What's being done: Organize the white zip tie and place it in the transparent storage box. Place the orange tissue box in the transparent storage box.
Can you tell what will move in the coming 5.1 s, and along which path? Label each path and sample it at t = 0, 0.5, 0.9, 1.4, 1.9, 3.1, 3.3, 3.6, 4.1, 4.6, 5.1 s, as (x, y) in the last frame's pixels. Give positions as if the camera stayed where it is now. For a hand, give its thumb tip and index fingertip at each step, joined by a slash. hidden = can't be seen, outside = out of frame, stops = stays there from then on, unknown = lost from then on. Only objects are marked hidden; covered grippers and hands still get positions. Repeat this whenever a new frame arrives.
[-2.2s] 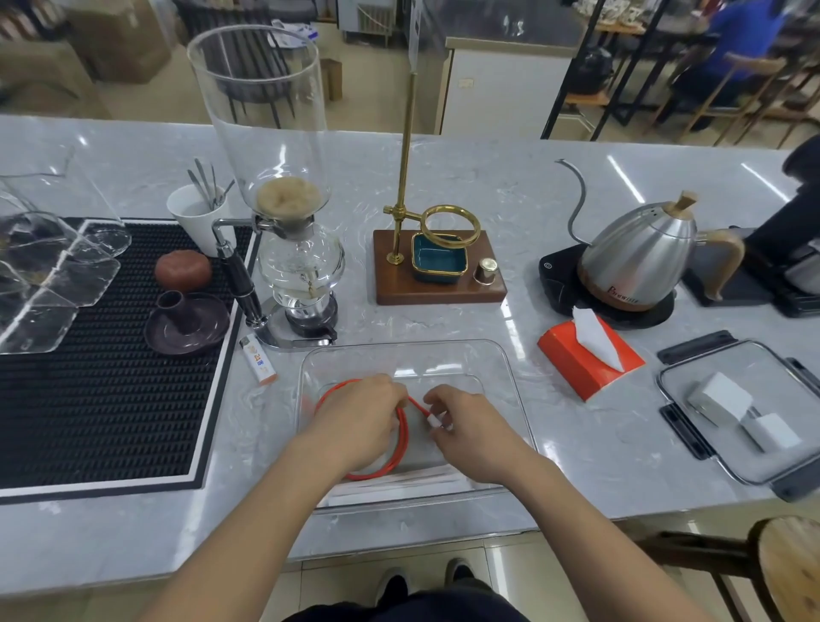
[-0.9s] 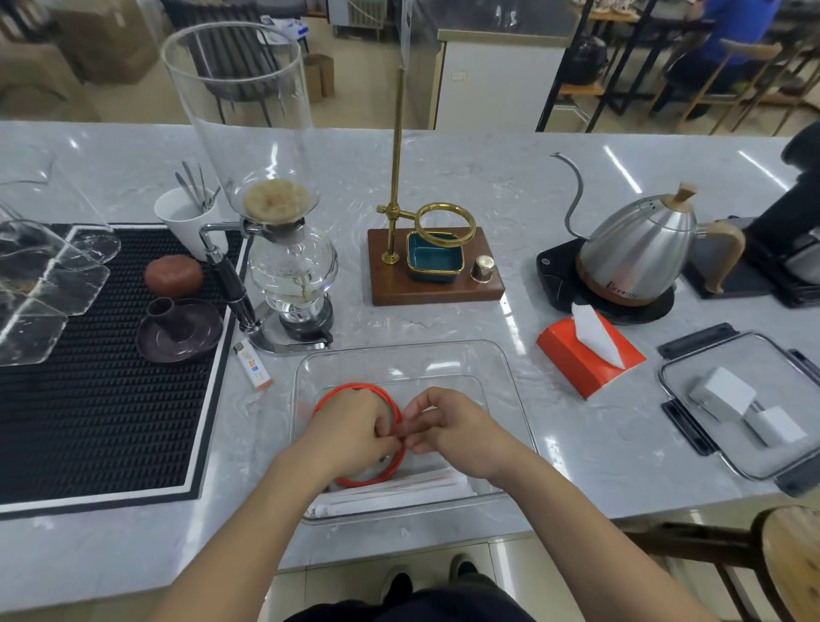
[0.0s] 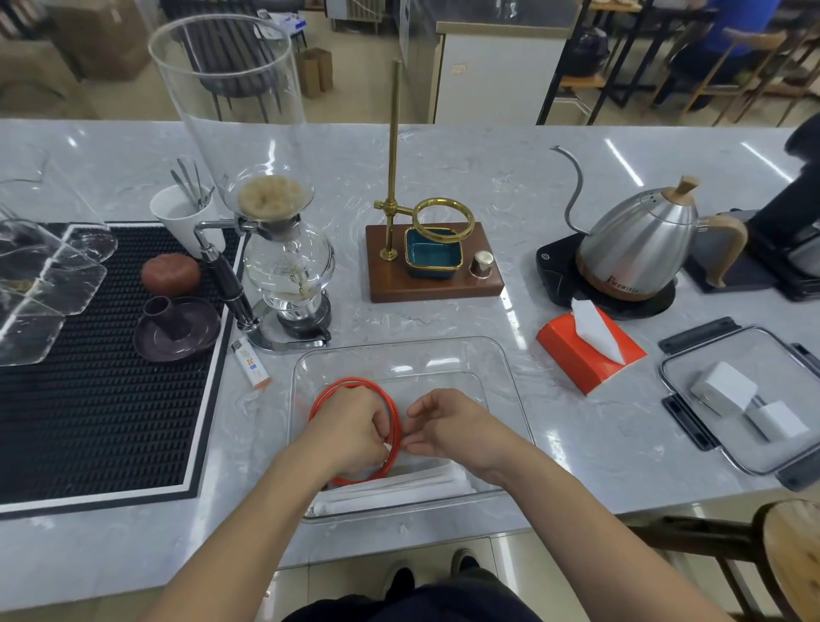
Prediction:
coiled orange-red cable: (355, 431) (354, 432) (353, 432) (354, 433) (355, 430) (340, 424) stops
orange tissue pack: (592, 348) (592, 348) (592, 348) (592, 348) (592, 348) (592, 348) (592, 348) (592, 348) (599, 345) (597, 345) (603, 327)
left hand: (374, 447)/(384, 441) (376, 447)/(390, 438) (379, 449)/(389, 443) (392, 469)/(390, 444) (391, 459)/(383, 452) (514, 382)/(505, 335) (546, 370)/(536, 324) (631, 360)/(618, 320) (638, 386)/(595, 305) (616, 389)/(586, 304) (627, 379)/(603, 289)
right hand: (422, 432)/(408, 423) (410, 431)/(407, 419) (419, 433)/(409, 419) (429, 429)/(413, 420) (440, 419)/(418, 420) (535, 382)/(555, 330) (570, 380)/(589, 329) (649, 378)/(667, 331) (670, 389)/(680, 346) (658, 373)/(640, 341) (669, 358)/(659, 324)

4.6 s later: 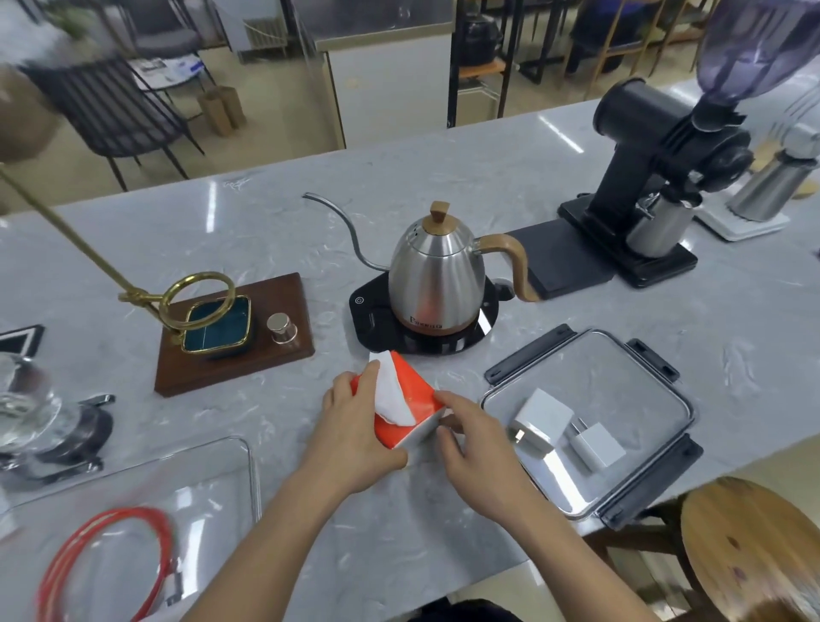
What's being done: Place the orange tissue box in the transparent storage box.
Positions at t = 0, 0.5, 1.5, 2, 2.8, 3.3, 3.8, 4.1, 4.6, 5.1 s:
orange tissue pack: (400, 399) (377, 390) (115, 421) (78, 482) (160, 521) (186, 508) (182, 510) (188, 511) (190, 512) (181, 518)
left hand: (411, 453)/(376, 358) (393, 453)/(355, 353) (116, 523)/(32, 394) (61, 621)/(6, 463) (152, 581)/(121, 539) (178, 576)/(159, 530) (167, 579)/(149, 530) (163, 576)/(158, 528) (162, 570)/(172, 518) (165, 567)/(179, 519)
right hand: (445, 428)/(425, 394) (430, 421)/(416, 383) (217, 458)/(172, 405) (167, 517)/(129, 448) (148, 564)/(165, 460) (191, 539)/(185, 465) (218, 546)/(199, 500) (215, 552)/(210, 511) (225, 554)/(210, 543) (233, 551)/(175, 523)

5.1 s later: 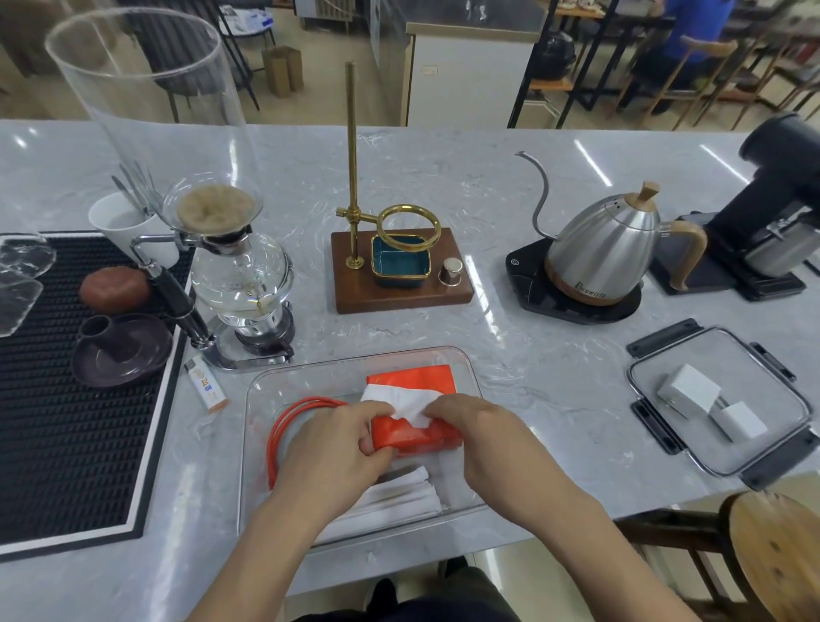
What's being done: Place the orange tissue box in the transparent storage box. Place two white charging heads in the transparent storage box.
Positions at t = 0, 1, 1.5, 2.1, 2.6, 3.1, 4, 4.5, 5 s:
larger white charging head: (688, 390) (688, 390) (688, 390) (688, 390) (692, 389) (681, 393) (682, 394) (679, 392) (706, 385)
smaller white charging head: (739, 422) (739, 422) (739, 422) (749, 418) (756, 414) (743, 417) (742, 418) (750, 418) (799, 417)
left hand: (392, 449)/(398, 412) (406, 404)/(407, 401) (501, 388)/(499, 384) (699, 389)/(705, 377) (724, 410)/(705, 368) (708, 417)/(694, 367) (711, 414)/(692, 368) (711, 412)/(693, 367) (740, 409)/(725, 360)
right hand: (476, 440)/(419, 409) (541, 408)/(533, 387) (630, 411)/(623, 388) (776, 415)/(774, 394) (744, 426)/(744, 399) (721, 424)/(723, 395) (719, 420)/(722, 395) (726, 420)/(727, 398) (770, 418)/(773, 393)

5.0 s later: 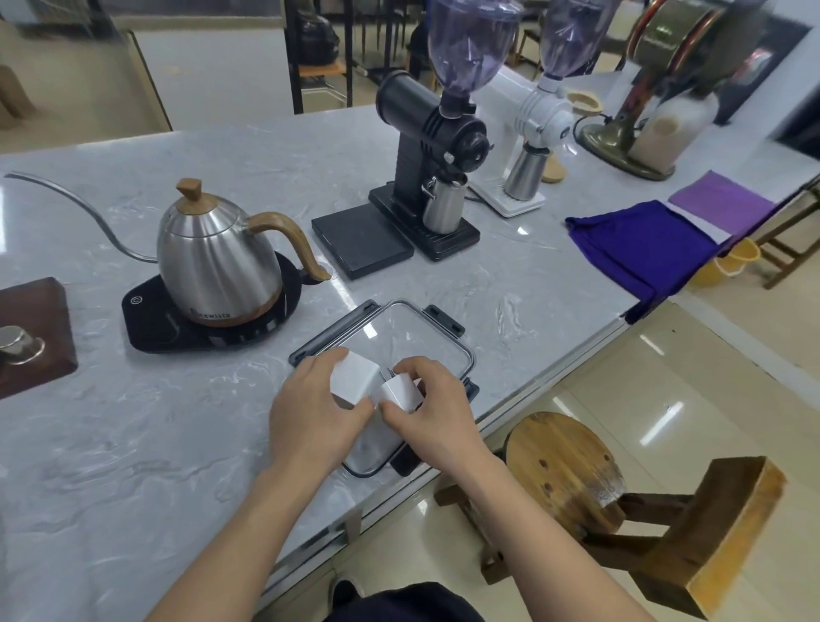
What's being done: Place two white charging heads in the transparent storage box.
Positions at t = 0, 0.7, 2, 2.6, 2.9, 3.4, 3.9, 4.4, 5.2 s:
larger white charging head: (354, 377) (341, 358) (79, 435) outside outside outside outside outside outside
smaller white charging head: (401, 392) (407, 369) (178, 435) outside outside outside outside outside outside
left hand: (369, 397)/(348, 350) (328, 354)/(339, 336) (1, 453)/(39, 420) outside outside outside outside outside outside
right hand: (381, 402)/(390, 371) (409, 366)/(394, 345) (86, 446)/(113, 410) outside outside outside outside outside outside

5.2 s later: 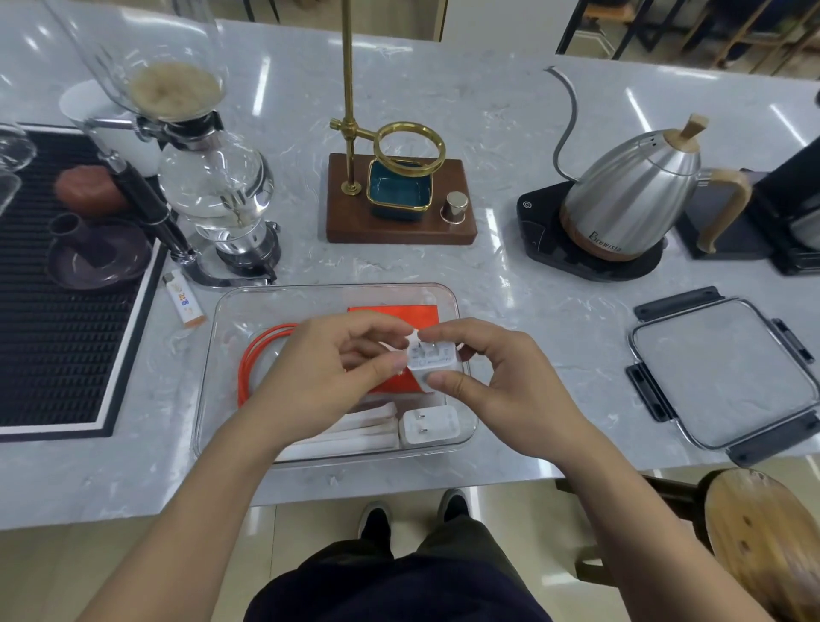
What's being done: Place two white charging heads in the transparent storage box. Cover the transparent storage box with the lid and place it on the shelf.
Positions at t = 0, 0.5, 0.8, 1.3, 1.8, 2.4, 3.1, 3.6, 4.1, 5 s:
smaller white charging head: (432, 358) (413, 366) (422, 383) (429, 396) stops
transparent lid with black latches: (725, 372) (725, 372) (725, 372) (725, 372) (725, 372) (725, 372) (725, 372) (725, 372) (723, 373) (755, 395)
left hand: (402, 360)/(412, 335) (412, 375)/(417, 350) (421, 397)/(420, 370) (412, 397)/(427, 396) (382, 339)/(383, 338) (440, 342)/(431, 289) (664, 374)/(651, 326) (725, 418)/(713, 369) (728, 441)/(698, 378) (671, 429)/(701, 398)
right hand: (429, 374)/(418, 336) (422, 368)/(413, 348) (432, 370)/(421, 369) (435, 386)/(424, 392) (455, 359)/(469, 359) (478, 360)/(511, 281) (690, 384)/(720, 319) (772, 440)/(790, 371) (745, 466)/(760, 391) outside/(815, 420)

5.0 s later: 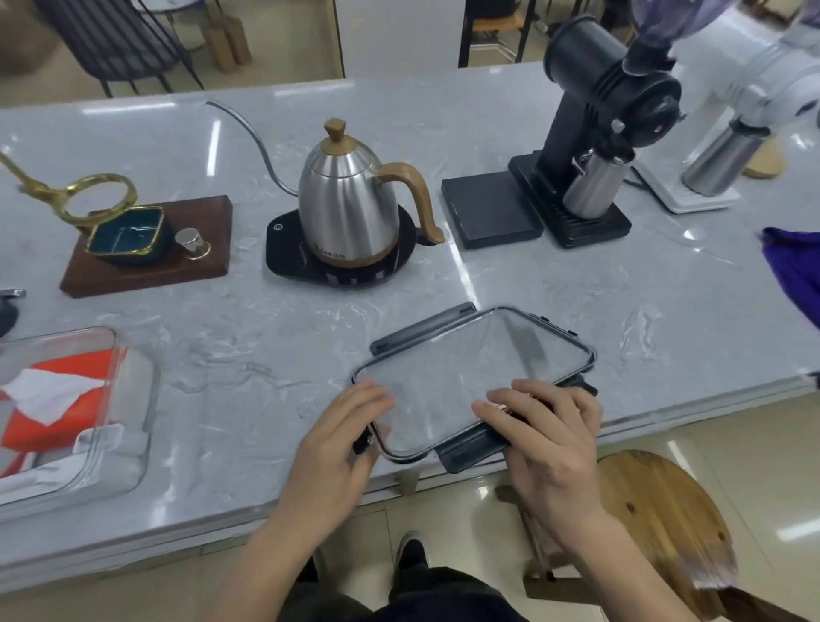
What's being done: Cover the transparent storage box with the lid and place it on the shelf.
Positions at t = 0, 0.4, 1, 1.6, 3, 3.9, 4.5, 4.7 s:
transparent lid with black latches: (471, 381) (442, 384) (357, 362) (171, 392) outside (8, 432) (34, 424) (63, 407)
transparent storage box: (67, 421) (67, 421) (67, 421) (67, 421) (67, 421) (60, 430) (83, 425) (106, 410)
left hand: (376, 432)/(392, 395) (317, 424)/(337, 399) (216, 409)/(226, 403) outside outside outside outside outside
right hand: (513, 408)/(482, 401) (476, 367)/(439, 364) (444, 336)/(517, 265) (292, 346)/(267, 331) (50, 391)/(76, 340) (109, 392)/(118, 351) (121, 385)/(121, 352) (141, 377)/(146, 344)

